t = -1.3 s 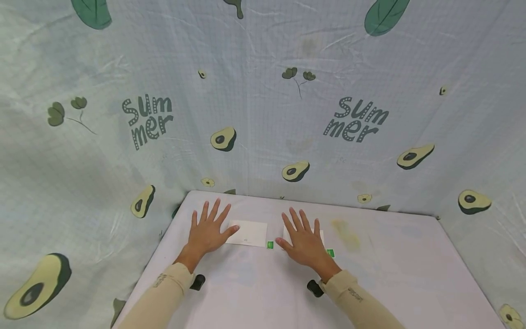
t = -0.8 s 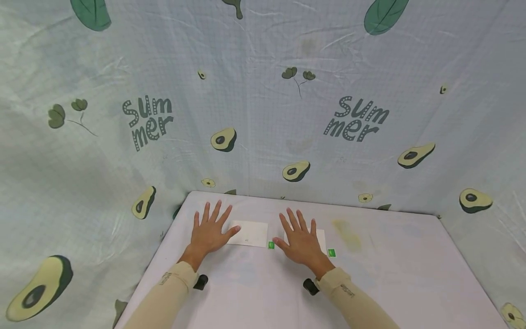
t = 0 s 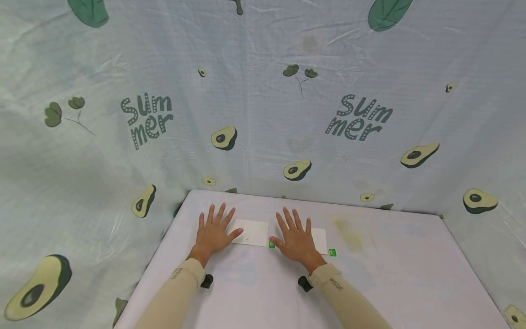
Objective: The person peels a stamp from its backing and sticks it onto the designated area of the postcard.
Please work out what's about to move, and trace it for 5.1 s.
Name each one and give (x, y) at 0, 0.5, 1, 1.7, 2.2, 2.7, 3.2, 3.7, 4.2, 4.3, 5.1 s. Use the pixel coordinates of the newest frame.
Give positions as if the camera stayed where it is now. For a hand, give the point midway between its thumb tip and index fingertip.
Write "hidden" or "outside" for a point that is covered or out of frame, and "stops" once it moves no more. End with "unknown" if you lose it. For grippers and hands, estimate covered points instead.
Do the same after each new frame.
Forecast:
small green stamp: (272, 245) (272, 245) (272, 245) (272, 245) (270, 244) (272, 238) (277, 231) (282, 224) (285, 221) stops
right hand: (270, 226) (267, 229) (266, 237) (264, 245) (265, 244) (269, 237) (274, 229) (278, 223) (282, 219) stops

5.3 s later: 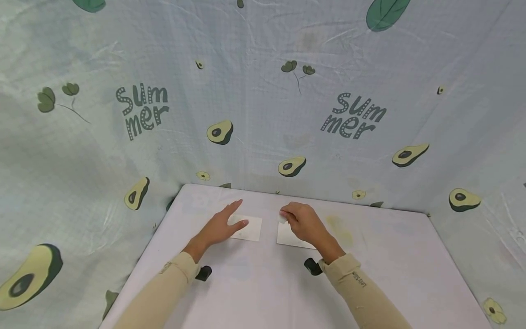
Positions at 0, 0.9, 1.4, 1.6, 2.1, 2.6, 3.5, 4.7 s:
left hand: (241, 211) (266, 220) (275, 223) stops
right hand: (277, 215) (275, 219) (274, 221) (275, 220) (276, 223) stops

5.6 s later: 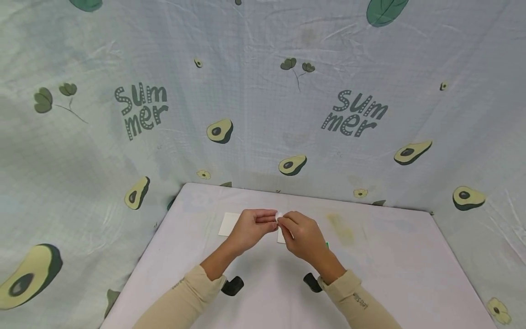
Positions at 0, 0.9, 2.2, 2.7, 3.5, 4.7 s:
small green stamp: (279, 217) (278, 216) (265, 213) stops
small white backing paper: hidden hidden hidden (283, 239) (276, 259) hidden
left hand: (274, 218) (275, 218) (261, 212) (255, 209) (253, 212) (257, 215)
right hand: (276, 224) (276, 224) (287, 229) (283, 245) (274, 259) (275, 260)

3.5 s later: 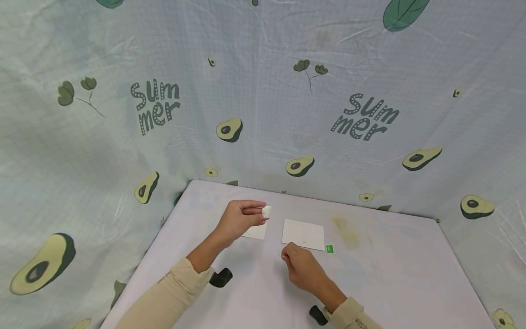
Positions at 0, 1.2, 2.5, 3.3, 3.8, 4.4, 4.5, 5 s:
small green stamp: (266, 212) (270, 213) (277, 219) (280, 224) stops
small white backing paper: (282, 259) hidden (273, 273) stops
left hand: (261, 212) (265, 214) (272, 220) (276, 225) stops
right hand: (280, 258) (280, 260) (278, 225) (280, 223) stops

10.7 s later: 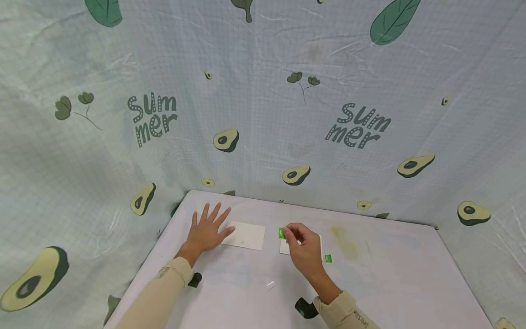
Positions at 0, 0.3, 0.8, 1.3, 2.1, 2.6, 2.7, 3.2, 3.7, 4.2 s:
small green stamp: (282, 233) (283, 232) (281, 232) (281, 233) (281, 232) (278, 232) (278, 232) (277, 230) (276, 227) (273, 225)
right hand: (280, 230) (280, 230) (279, 230) (279, 230) (279, 230) (276, 230) (276, 230) (275, 228) (274, 225) (271, 222)

